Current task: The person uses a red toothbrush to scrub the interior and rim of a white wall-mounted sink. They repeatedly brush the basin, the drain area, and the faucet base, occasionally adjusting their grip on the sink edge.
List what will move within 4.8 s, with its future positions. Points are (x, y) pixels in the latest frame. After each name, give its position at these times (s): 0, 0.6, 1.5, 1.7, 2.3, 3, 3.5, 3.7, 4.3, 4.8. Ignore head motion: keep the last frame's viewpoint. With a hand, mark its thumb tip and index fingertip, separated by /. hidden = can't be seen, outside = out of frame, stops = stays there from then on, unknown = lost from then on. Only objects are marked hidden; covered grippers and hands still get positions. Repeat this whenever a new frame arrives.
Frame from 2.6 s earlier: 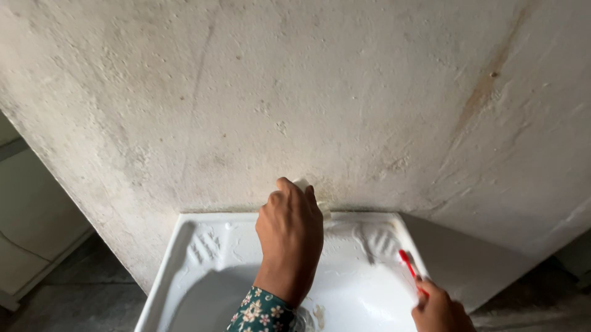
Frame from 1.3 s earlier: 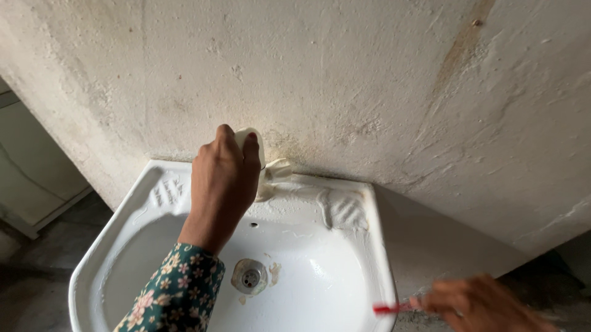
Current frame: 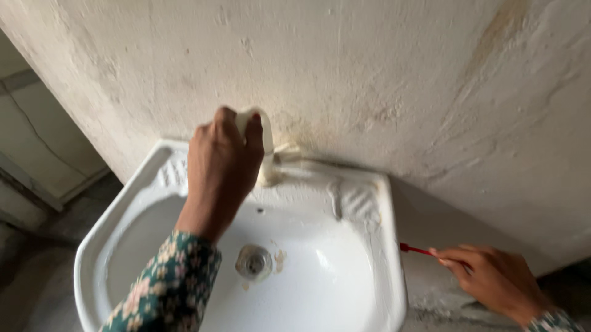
red toothbrush: (428, 253) (409, 203) (398, 244) (375, 219) (395, 280) (345, 309) (344, 291) outside (233, 324) (263, 301)
left hand: (254, 111)/(242, 125) (251, 115)/(239, 129) (255, 115)/(246, 132) (264, 120)/(253, 135) (132, 212)/(115, 193) (142, 225)/(118, 201) (134, 221)/(117, 200) stops
right hand: (458, 265)/(456, 262) (425, 211)/(425, 209) (422, 251)/(411, 241) (408, 231)/(393, 217) (419, 303)/(413, 287) (362, 330)/(361, 320) (349, 315)/(341, 298) outside outside/(260, 322) (275, 318)/(276, 298)

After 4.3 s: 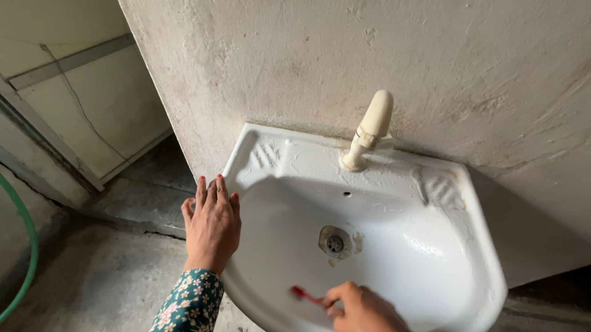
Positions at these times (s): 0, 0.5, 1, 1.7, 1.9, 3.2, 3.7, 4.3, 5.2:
red toothbrush: (316, 301) (343, 280) (367, 262) (427, 279) (406, 216) (391, 254) (415, 256) (428, 255) (393, 206)
left hand: (232, 196)/(217, 177) (235, 195)/(220, 175) (232, 196)/(219, 176) (232, 195)/(218, 176) (231, 197)/(218, 178) (229, 198)/(217, 179) (228, 199)/(217, 181) (226, 199)/(216, 180) (227, 184)/(222, 167)
right hand: (343, 318)/(341, 300) (358, 296)/(355, 279) (376, 283)/(375, 270) (453, 285)/(435, 277) (431, 220)/(417, 215) (405, 269)/(402, 265) (431, 279)/(423, 270) (449, 272)/(439, 262) (416, 202)/(403, 202)

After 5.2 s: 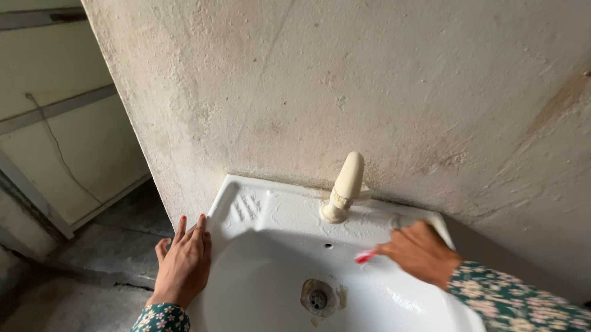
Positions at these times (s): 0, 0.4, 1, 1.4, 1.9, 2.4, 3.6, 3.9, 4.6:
red toothbrush: (372, 255) (407, 252) (386, 278) (393, 285) (389, 288) (375, 256) (379, 241) (311, 236) (323, 259)
right hand: (393, 250)/(382, 250) (426, 249)/(404, 247) (408, 284)/(387, 274) (418, 301)/(400, 284) (418, 300)/(400, 289) (401, 251)/(373, 248) (393, 235)/(365, 235) (333, 230)/(312, 230) (343, 258)/(323, 252)

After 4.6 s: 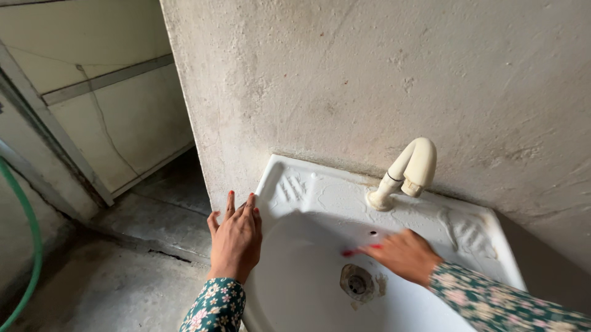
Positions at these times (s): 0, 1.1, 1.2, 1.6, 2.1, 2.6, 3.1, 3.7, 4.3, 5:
red toothbrush: (364, 249) (354, 305) (361, 270) (360, 268) (408, 280) (381, 300) (372, 319) (401, 290) (402, 258) (334, 218)
right hand: (386, 250)/(364, 242) (365, 308)/(366, 294) (377, 294)/(376, 282) (375, 292)/(374, 281) (407, 292)/(412, 282) (393, 320)/(390, 309) (390, 328)/(391, 318) (414, 310)/(410, 303) (415, 252)/(402, 250) (354, 222)/(353, 222)

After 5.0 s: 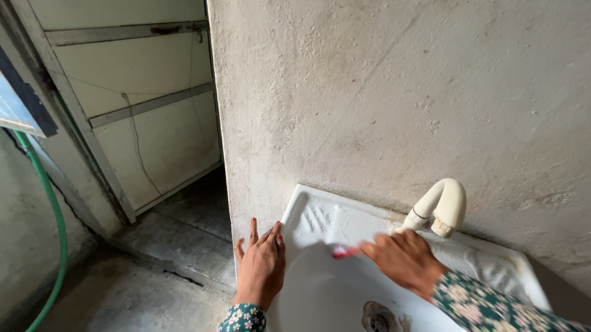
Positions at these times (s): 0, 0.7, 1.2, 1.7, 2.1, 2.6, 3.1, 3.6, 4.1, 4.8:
red toothbrush: (356, 251) (366, 246) (347, 249) (333, 253) (365, 284) (345, 295) (359, 301) outside outside outside
right hand: (376, 256)/(376, 256) (385, 244)/(383, 241) (366, 261)/(365, 256) (354, 261)/(353, 257) (382, 294)/(381, 293) (349, 307)/(348, 294) (381, 323)/(370, 301) outside/(322, 320) outside outside

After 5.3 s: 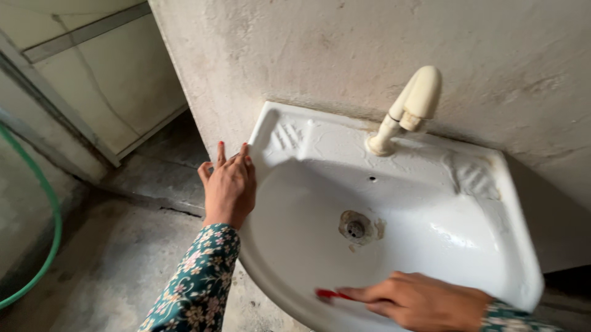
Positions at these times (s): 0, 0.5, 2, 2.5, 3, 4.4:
red toothbrush: (343, 295) hidden (358, 293) (328, 275) (299, 257) (473, 323)
left hand: (246, 160)/(245, 146) (244, 157)/(244, 145) (163, 199)/(127, 189) (132, 149)/(131, 148) (132, 146)/(135, 145) (283, 220)/(276, 211)
right hand: (380, 306)/(371, 309) outside (358, 283)/(361, 277) (319, 261)/(324, 260) (297, 250)/(303, 252) outside

